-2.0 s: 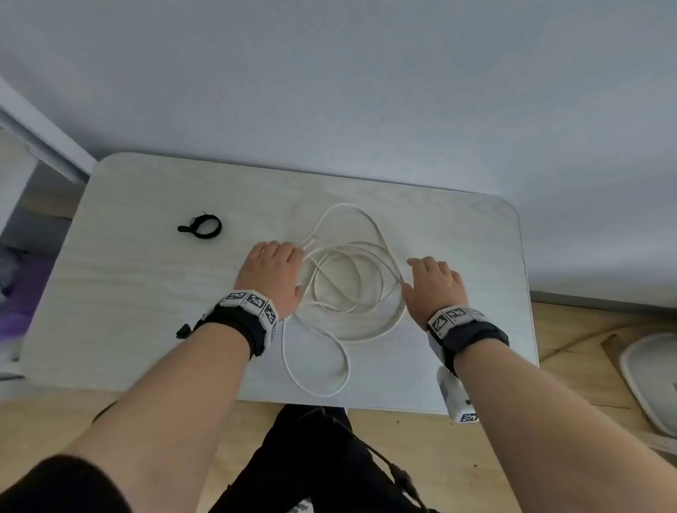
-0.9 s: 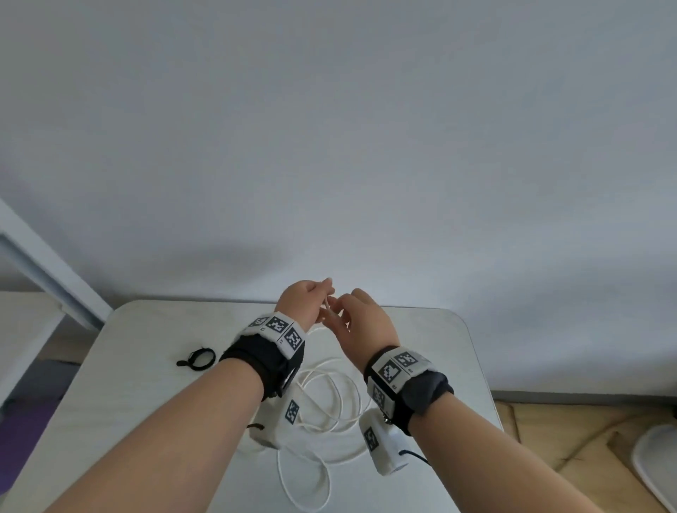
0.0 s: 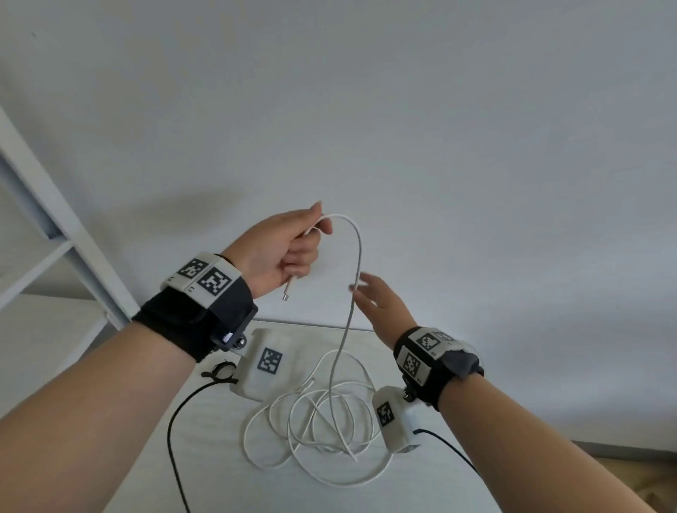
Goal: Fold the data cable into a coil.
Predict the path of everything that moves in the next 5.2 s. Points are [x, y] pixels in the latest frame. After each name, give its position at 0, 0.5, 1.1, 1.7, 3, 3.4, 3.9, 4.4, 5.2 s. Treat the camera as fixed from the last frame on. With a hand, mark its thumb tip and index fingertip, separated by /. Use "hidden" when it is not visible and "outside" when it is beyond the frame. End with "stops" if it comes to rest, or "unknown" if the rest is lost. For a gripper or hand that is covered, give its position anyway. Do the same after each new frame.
white data cable: [330, 393] [317, 394] [319, 391] [314, 394] [315, 384] [314, 382] [308, 365] [294, 376] [306, 358]
left hand: [320, 202]/[330, 231] [277, 198]/[286, 218] [277, 205]/[294, 201] [314, 262]/[332, 257] [240, 197]/[238, 216] [198, 181]/[200, 195] [259, 233]/[268, 249] [288, 258]/[298, 279] [311, 280]/[313, 303]
right hand: [352, 293]/[354, 277] [373, 283]/[364, 294] [366, 331]/[362, 335] [324, 292]/[320, 294] [373, 299]/[364, 313] [399, 310]/[388, 319] [335, 357]/[335, 374] [293, 364]/[298, 383] [320, 266]/[319, 291]

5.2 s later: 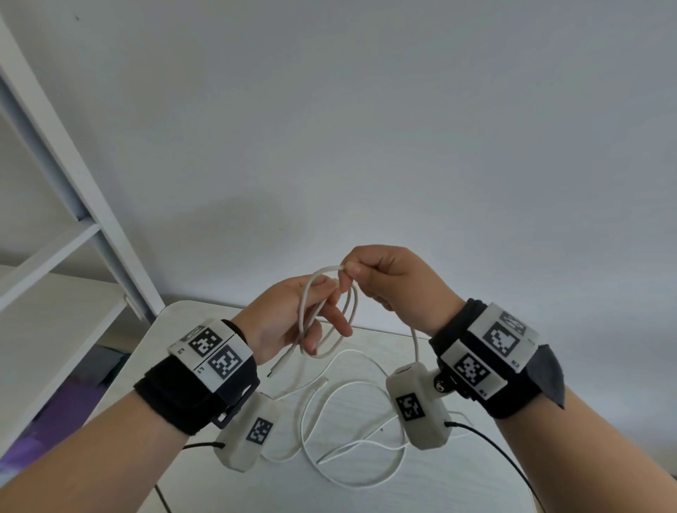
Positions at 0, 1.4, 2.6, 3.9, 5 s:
white data cable: [330, 358] [318, 363] [322, 372] [341, 369] [305, 309]
left hand: [337, 279]/[338, 302] [173, 176]/[181, 192] [335, 289]/[335, 310] [326, 283]/[324, 314] [227, 204]/[237, 221]
right hand: [349, 265]/[347, 291] [408, 332]/[407, 348] [306, 325]/[304, 347] [371, 258]/[370, 281] [375, 347]/[380, 354]

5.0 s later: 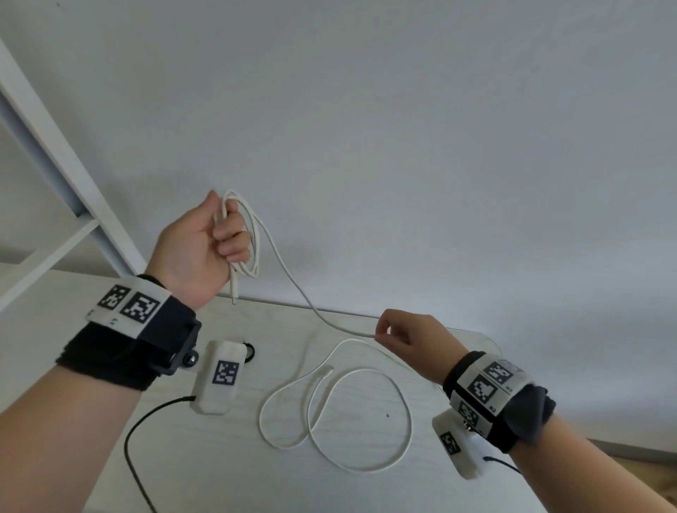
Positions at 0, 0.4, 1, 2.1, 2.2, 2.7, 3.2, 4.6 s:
white data cable: [305, 298] [302, 338] [328, 365] [308, 281] [289, 266] [280, 264] [286, 312] [291, 264]
left hand: [220, 193]/[231, 211] [290, 233]/[295, 249] [344, 292]/[352, 315] [263, 217]/[277, 232] [239, 205]/[256, 220] [232, 205]/[236, 221] [297, 250]/[305, 266] [242, 202]/[259, 222]
right hand: [378, 334]/[383, 341] [333, 334]/[338, 339] [342, 281]/[338, 291] [374, 306]/[374, 327] [380, 311]/[379, 332] [383, 321]/[376, 337] [326, 351]/[321, 372] [384, 305]/[384, 331]

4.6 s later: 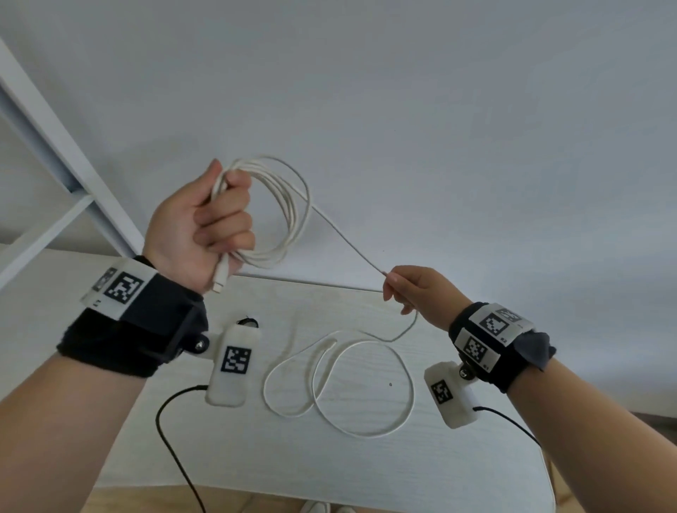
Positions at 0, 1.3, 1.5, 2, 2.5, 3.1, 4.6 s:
white data cable: [291, 233] [297, 300] [304, 312] [332, 333] [328, 314] [258, 177] [325, 285]
left hand: [238, 168]/[257, 187] [310, 243]/[317, 269] [328, 257]/[333, 287] [324, 255]/[335, 301] [298, 218]/[301, 259] [196, 110]/[216, 135] [336, 257]/[337, 285]
right hand: [387, 275]/[387, 300] [322, 300]/[322, 305] [326, 278]/[321, 283] [329, 273]/[350, 257] [368, 258]/[387, 282] [387, 306]/[399, 332] [343, 260]/[343, 279]

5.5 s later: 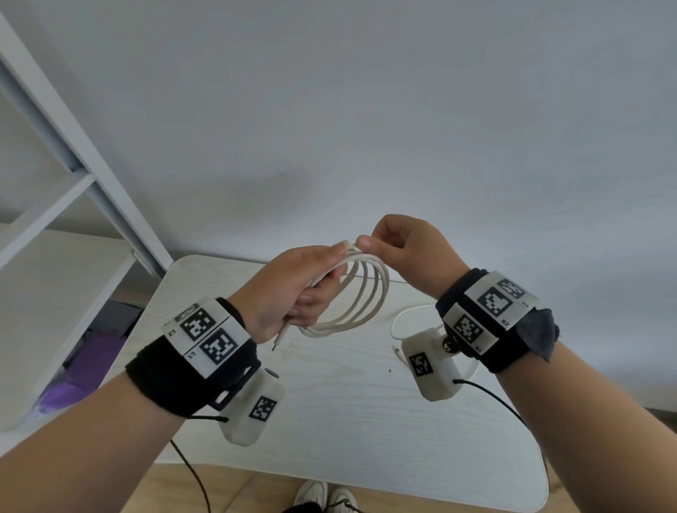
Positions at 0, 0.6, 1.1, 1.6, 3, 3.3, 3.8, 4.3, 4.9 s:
white data cable: [347, 294] [277, 210] [259, 201] [295, 228] [315, 218] [284, 182] [274, 199] [283, 214] [322, 247]
left hand: [347, 238]/[333, 278] [230, 160]/[238, 185] [228, 159]/[235, 177] [317, 217]/[320, 217] [270, 158]/[279, 195] [225, 130]/[242, 160] [251, 153]/[258, 175] [280, 174]/[294, 184] [340, 226]/[346, 232]
right hand: [354, 237]/[377, 253] [381, 276]/[388, 301] [377, 298]/[370, 312] [338, 299]/[332, 313] [390, 239]/[384, 263] [392, 259]/[379, 273] [382, 277]/[380, 287] [359, 285]/[356, 288] [337, 278]/[336, 290]

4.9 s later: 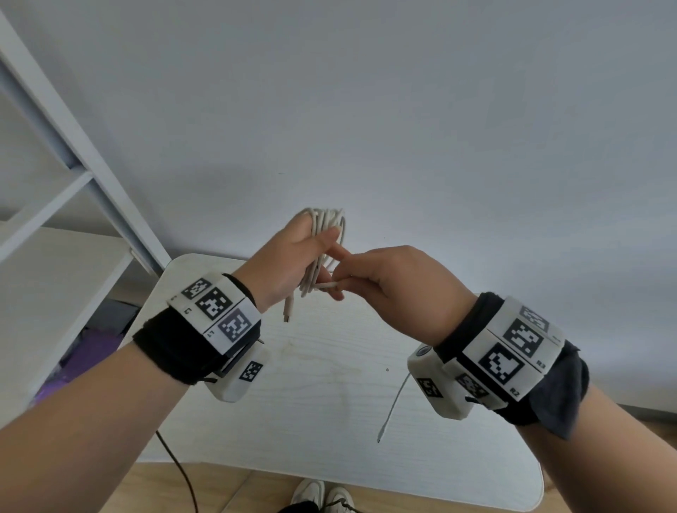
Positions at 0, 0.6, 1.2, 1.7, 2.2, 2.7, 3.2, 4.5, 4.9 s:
white data cable: [320, 245] [340, 282] [343, 281] [274, 188] [301, 216] [326, 232] [338, 278] [335, 247] [333, 248]
left hand: [339, 225]/[344, 231] [349, 241]/[349, 272] [307, 205]/[320, 251] [220, 135]/[246, 161] [293, 174]/[295, 198] [347, 212]/[346, 218] [360, 245]/[357, 272] [309, 187]/[312, 221] [311, 189]/[311, 221]
right hand: [336, 277]/[334, 288] [342, 253]/[367, 233] [381, 233]/[402, 258] [396, 262]/[392, 277] [365, 279]/[365, 292] [338, 292]/[346, 301] [335, 286]/[365, 273] [364, 259]/[349, 245] [368, 265]/[348, 249]

